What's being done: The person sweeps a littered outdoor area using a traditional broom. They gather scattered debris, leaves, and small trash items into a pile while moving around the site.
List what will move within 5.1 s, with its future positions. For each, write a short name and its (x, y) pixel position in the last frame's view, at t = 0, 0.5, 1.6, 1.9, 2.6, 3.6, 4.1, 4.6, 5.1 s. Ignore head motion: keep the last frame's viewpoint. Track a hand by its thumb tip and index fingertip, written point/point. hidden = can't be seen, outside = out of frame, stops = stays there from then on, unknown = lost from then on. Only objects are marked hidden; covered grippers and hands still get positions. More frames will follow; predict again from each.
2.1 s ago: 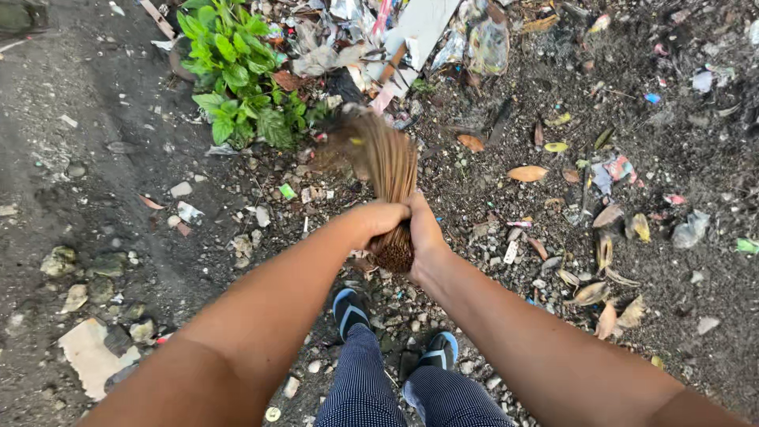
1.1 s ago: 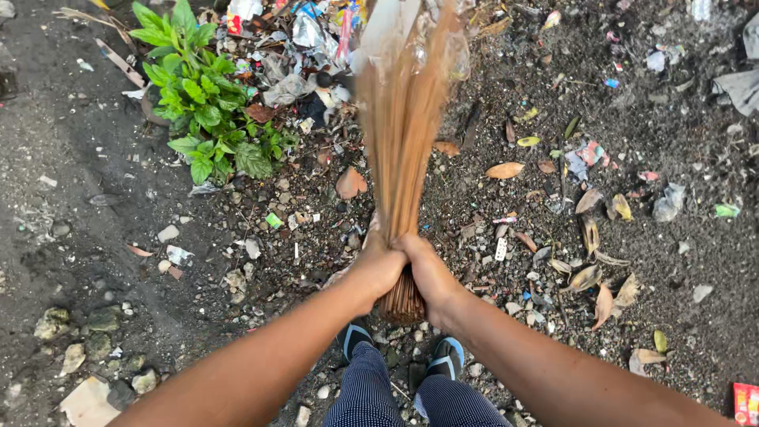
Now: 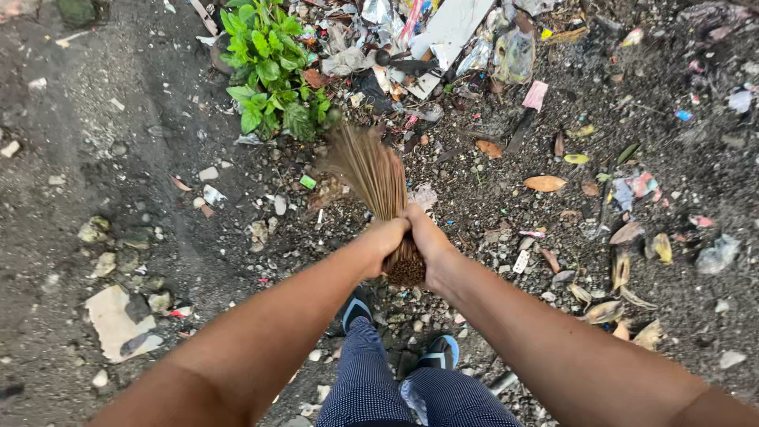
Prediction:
brown stick broom: (382, 196) (350, 243) (554, 119) (570, 162) (539, 66) (526, 82) (449, 138) outside (445, 129)
left hand: (410, 222)/(416, 225) (398, 265)/(405, 271) (521, 192)/(516, 198) (504, 190)/(501, 195) (402, 159)/(401, 160) (344, 165)/(347, 166) (370, 158)/(377, 157) (353, 169)/(356, 175) (371, 166)/(373, 172)
right hand: (397, 210)/(377, 228) (385, 259)/(371, 289) (534, 185)/(488, 191) (617, 177)/(555, 186) (561, 95)/(527, 111) (508, 108)/(513, 118) (488, 147)/(478, 162) (585, 52)/(576, 58) (458, 193)/(463, 191)

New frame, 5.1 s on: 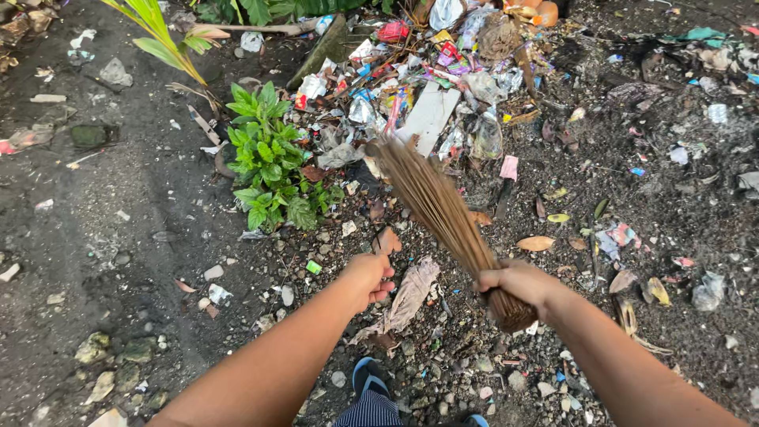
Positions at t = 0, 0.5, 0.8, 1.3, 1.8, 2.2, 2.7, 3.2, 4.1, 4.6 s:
brown stick broom: (453, 228) (473, 195) (474, 164) (303, 270) (298, 260) (327, 230) (344, 188) (347, 186) (390, 182) (347, 268)
left hand: (387, 262)/(389, 268) (379, 269)/(379, 272) (375, 272)/(378, 278) (305, 301)/(310, 305) (334, 287)/(342, 299) (332, 263)/(335, 272) (358, 205)/(360, 212) (365, 198)/(368, 205) (371, 235)/(378, 239) (353, 292)/(357, 300)
right hand: (477, 284)/(477, 279) (529, 225)/(494, 230) (463, 196)/(456, 198) (326, 273)/(330, 279) (315, 307)/(314, 319) (311, 276)/(308, 282) (334, 214)/(329, 221) (348, 205)/(344, 214) (345, 244)/(339, 245) (329, 305)/(321, 318)

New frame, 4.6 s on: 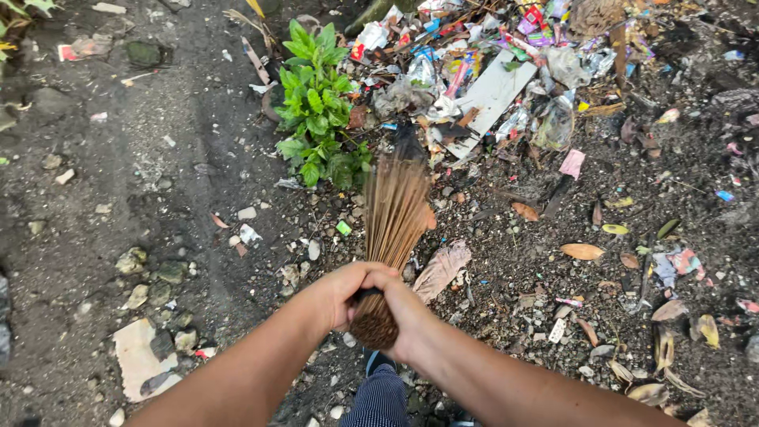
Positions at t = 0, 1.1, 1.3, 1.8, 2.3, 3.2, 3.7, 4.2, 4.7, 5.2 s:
brown stick broom: (389, 243) (275, 245) (268, 249) (302, 230) (277, 215) (313, 236) (354, 212) (260, 253) (362, 214) (371, 219)
left hand: (390, 270)/(392, 279) (225, 323)/(220, 275) (265, 309)/(249, 287) (274, 298)/(281, 260) (276, 286)/(255, 259) (300, 288)/(301, 274) (351, 248)/(351, 233) (287, 297)/(278, 296) (343, 270)/(340, 247) (387, 241)/(374, 238)
right hand: (364, 279)/(353, 289) (378, 260)/(380, 266) (366, 265)/(370, 269) (317, 265)/(319, 306) (243, 282)/(235, 305) (288, 279)/(263, 299) (340, 235)/(318, 244) (275, 295)/(264, 324) (333, 265)/(309, 276) (382, 236)/(356, 256)

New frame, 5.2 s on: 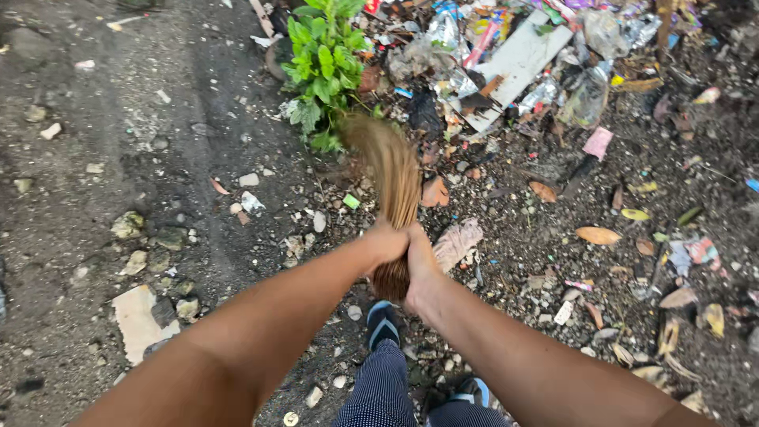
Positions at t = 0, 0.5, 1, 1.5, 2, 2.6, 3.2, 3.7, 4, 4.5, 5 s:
brown stick broom: (395, 202) (402, 160) (366, 225) (436, 180) (423, 168) (423, 185) (408, 170) (406, 171) (458, 161) (422, 170) (434, 144)
left hand: (411, 226)/(395, 221) (387, 256)/(363, 211) (394, 253)/(375, 248) (424, 244)/(403, 209) (429, 207)/(409, 195) (438, 219)/(427, 200) (424, 209)/(403, 206) (424, 222)/(389, 209) (441, 205)/(422, 183) (449, 191)/(445, 194) (441, 215)/(410, 185)
right hand: (408, 222)/(378, 242) (376, 252)/(350, 257) (382, 242)/(365, 265) (416, 243)/(385, 252) (428, 201)/(401, 210) (426, 213)/(396, 227) (425, 196)/(393, 211) (419, 212)/(389, 232) (443, 193)/(408, 195) (440, 183)/(407, 200) (438, 206)/(408, 221)

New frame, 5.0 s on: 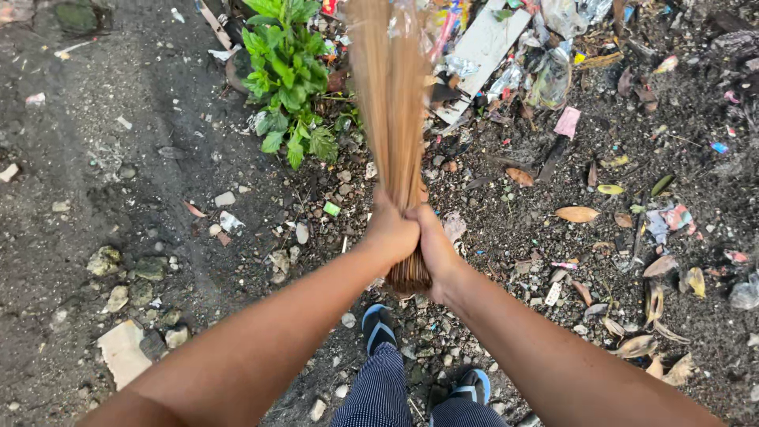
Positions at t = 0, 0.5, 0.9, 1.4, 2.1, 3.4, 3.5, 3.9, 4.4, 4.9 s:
brown stick broom: (397, 148) (412, 174) (391, 180) (397, 132) (393, 170) (404, 165) (399, 189) (528, 143) (575, 221) (695, 296)
left hand: (413, 218)/(380, 191) (394, 225)/(375, 197) (417, 205)/(407, 206) (407, 190)/(380, 171) (431, 217)/(390, 204) (440, 220)/(402, 196) (447, 230)/(405, 223) (515, 204)/(497, 175) (592, 268)/(577, 268) (758, 334)/(727, 334)
right hand: (408, 211)/(381, 229) (389, 222)/(361, 232) (407, 199)/(375, 220) (407, 178)/(377, 194) (423, 204)/(396, 229) (434, 214)/(406, 242) (441, 218)/(417, 246) (511, 199)/(477, 211) (601, 262)/(555, 276) outside/(737, 362)

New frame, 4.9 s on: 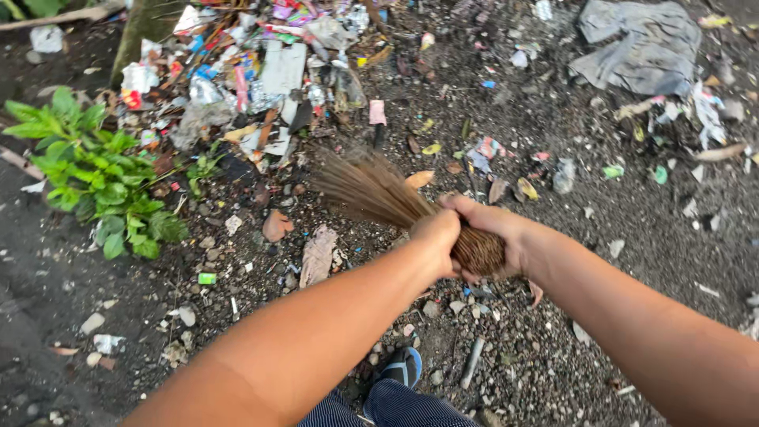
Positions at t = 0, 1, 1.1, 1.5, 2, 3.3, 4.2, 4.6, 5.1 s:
brown stick broom: (403, 208) (583, 314) (571, 271) (612, 296) (543, 264) (492, 176) (460, 233) (408, 205) (386, 244)
left hand: (459, 213)/(459, 224) (594, 329)/(582, 346) (584, 312)/(572, 327) (606, 339)/(589, 356) (561, 340)/(530, 337) (519, 241)/(500, 247) (452, 251)/(444, 272) (425, 277)/(414, 289) (405, 279)/(393, 289)
right hand: (439, 195)/(438, 242) (593, 337)/(575, 338) (583, 323)/(563, 324) (587, 347)/(564, 345) (555, 350)/(524, 342) (516, 250)/(500, 254) (434, 252)/(418, 254) (417, 285)/(400, 285) (393, 284)/(374, 291)

